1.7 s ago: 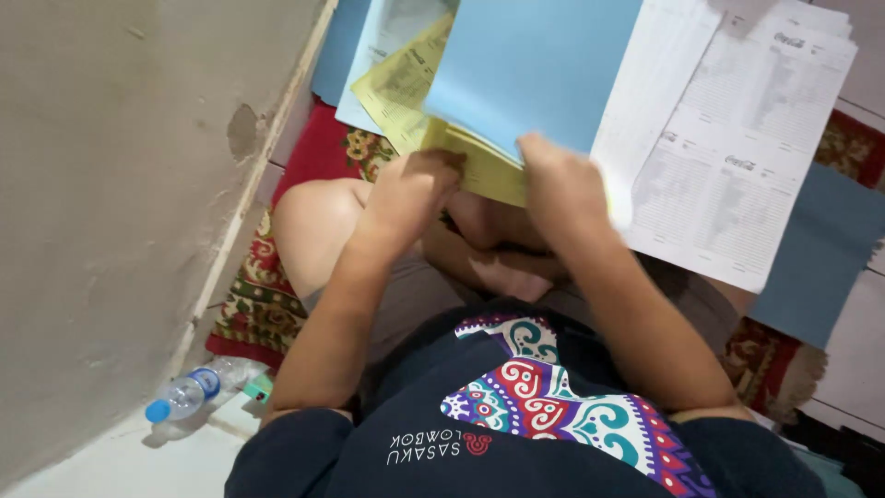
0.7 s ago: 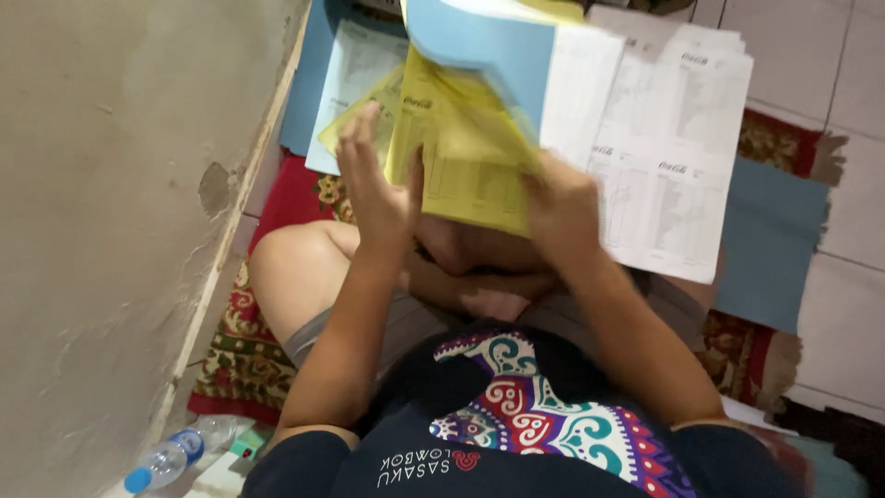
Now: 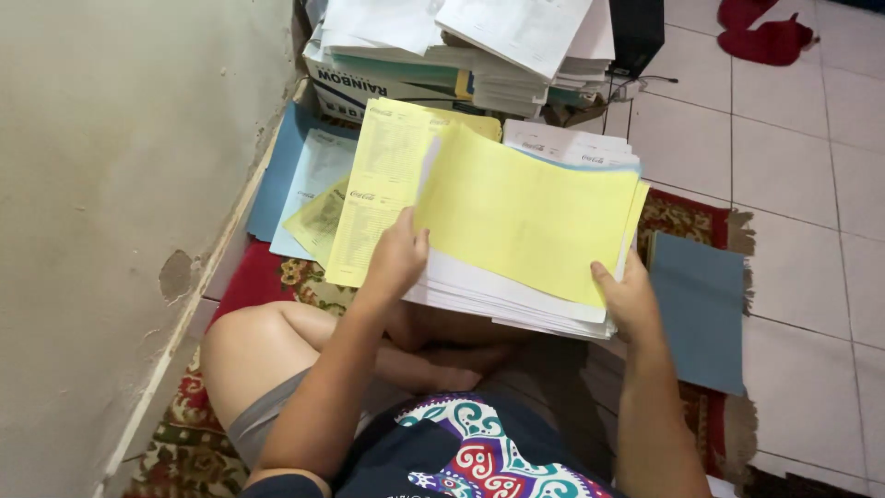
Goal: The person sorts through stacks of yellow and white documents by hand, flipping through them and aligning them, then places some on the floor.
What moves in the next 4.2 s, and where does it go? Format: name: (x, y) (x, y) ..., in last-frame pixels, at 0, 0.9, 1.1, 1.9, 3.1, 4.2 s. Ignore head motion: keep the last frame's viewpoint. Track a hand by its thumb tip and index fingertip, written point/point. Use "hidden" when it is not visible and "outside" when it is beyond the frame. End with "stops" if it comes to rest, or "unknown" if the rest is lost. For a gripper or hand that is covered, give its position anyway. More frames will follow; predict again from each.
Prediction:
bundle of yellow and white sheets with blue cover: (526, 228) (559, 215) (577, 200) (545, 219) (597, 178) (584, 218)
left hand: (432, 232)/(425, 214) (477, 226)/(487, 200) (473, 225)/(482, 179) (475, 226)/(498, 197) (464, 211)/(473, 175) (453, 242)/(412, 210)
right hand: (594, 260)/(602, 249) (608, 267)/(624, 239) (631, 272)/(644, 243) (594, 259)/(602, 219) (642, 255)/(652, 243) (656, 281)/(670, 284)

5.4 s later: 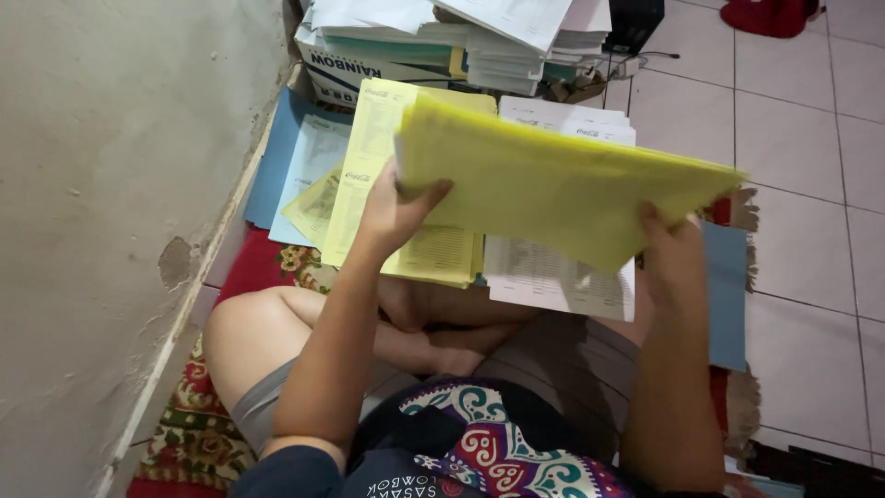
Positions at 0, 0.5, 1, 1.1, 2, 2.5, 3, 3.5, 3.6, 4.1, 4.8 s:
bundle of yellow and white sheets with blue cover: (553, 180) (577, 139) (568, 205) (567, 207) (575, 157) (552, 223) (539, 181) (565, 150) (551, 176) (542, 235) (571, 176)
left hand: (456, 191)/(421, 164) (452, 185)/(455, 154) (440, 193)/(448, 164) (448, 193)/(445, 156) (463, 196)/(471, 178) (426, 196)/(433, 170) (456, 188)/(403, 163) (433, 187)/(434, 165) (417, 201)/(399, 155) (433, 216)/(423, 186) (471, 189)/(475, 182)
right hand: (637, 203)/(643, 204) (626, 213)/(636, 193) (679, 229)/(724, 198) (679, 223)/(734, 190) (614, 222)/(614, 214) (662, 236)/(700, 211) (607, 214)/(643, 190) (631, 226)/(644, 207) (646, 243)/(686, 206) (653, 242)/(683, 212) (616, 227)/(621, 215)

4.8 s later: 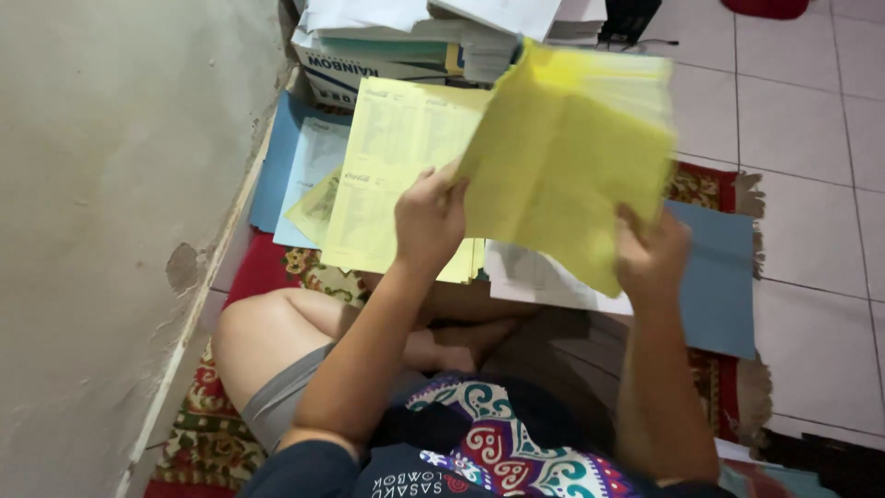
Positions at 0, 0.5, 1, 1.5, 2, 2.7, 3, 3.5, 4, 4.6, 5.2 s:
bundle of yellow and white sheets with blue cover: (570, 166) (569, 198) (622, 149) (576, 177) (603, 203) (598, 204) (604, 177) (598, 197) (647, 159) (604, 181) (618, 212)
left hand: (470, 183)/(474, 176) (485, 205)/(442, 178) (477, 190)/(470, 163) (486, 197)/(481, 175) (479, 203)/(454, 155) (488, 185)/(430, 133) (491, 188)/(489, 171) (514, 207)/(475, 178) (502, 201)/(496, 178) (513, 192)/(529, 180) (489, 210)/(478, 149)
right hand: (617, 215)/(622, 203) (652, 229)/(675, 220) (698, 230)/(723, 218) (629, 218)/(639, 200) (694, 237)/(754, 202) (704, 213)/(797, 180) (686, 210)/(705, 190) (687, 231)/(701, 220) (707, 241)/(728, 211) (651, 207)/(659, 183) (731, 238)/(745, 200)

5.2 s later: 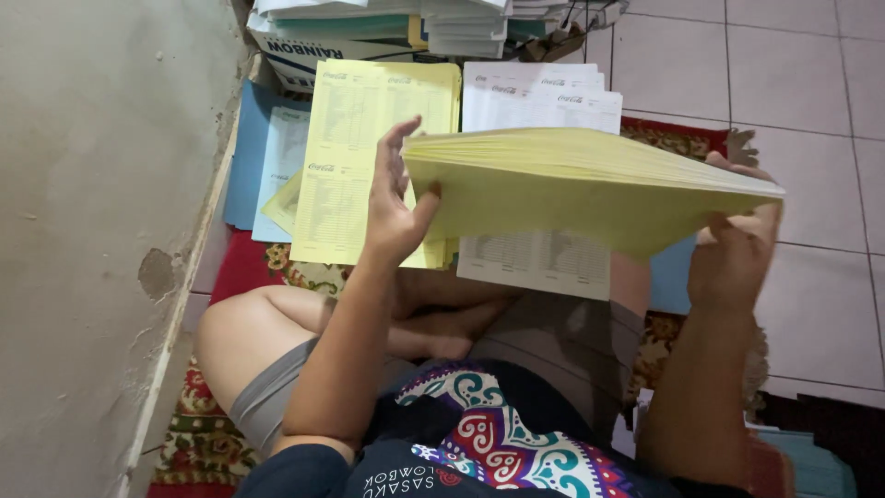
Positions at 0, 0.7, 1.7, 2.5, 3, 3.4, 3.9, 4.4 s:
bundle of yellow and white sheets with blue cover: (581, 187) (564, 169) (561, 154) (590, 257) (768, 256) (721, 234) (694, 242) (694, 243)
left hand: (443, 195)/(426, 128) (450, 180)/(434, 146) (422, 173)/(403, 114) (505, 200)/(517, 176) (601, 124)/(580, 141) (588, 126)/(572, 146) stops
right hand: (703, 206)/(720, 163) (664, 202)/(676, 167) (686, 212)/(736, 156) (673, 316)/(705, 276) (750, 359)/(759, 343) (715, 299)/(725, 299) (693, 297)/(706, 289) (694, 295)/(706, 290)

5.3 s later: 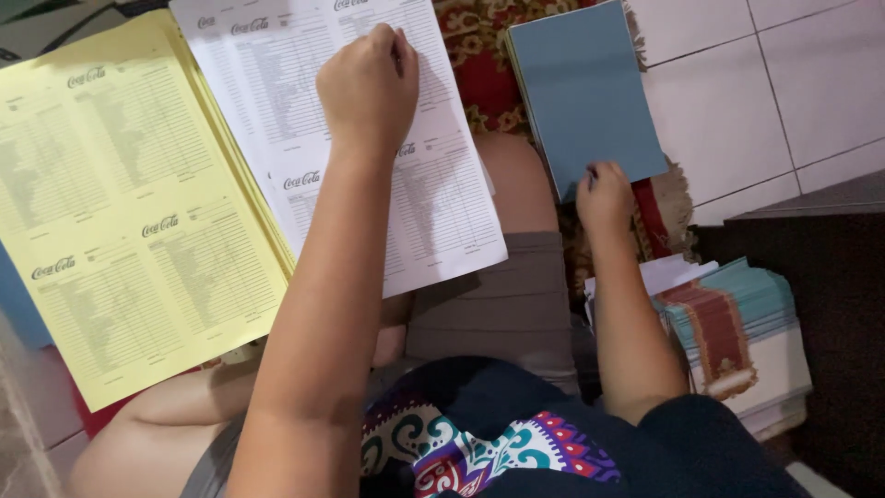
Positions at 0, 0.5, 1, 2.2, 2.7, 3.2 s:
right hand: (591, 176)/(588, 169) (550, 149)/(566, 160) (531, 139)/(557, 156) (539, 118)/(556, 118) (536, 132)/(553, 130) (535, 137)/(555, 138)

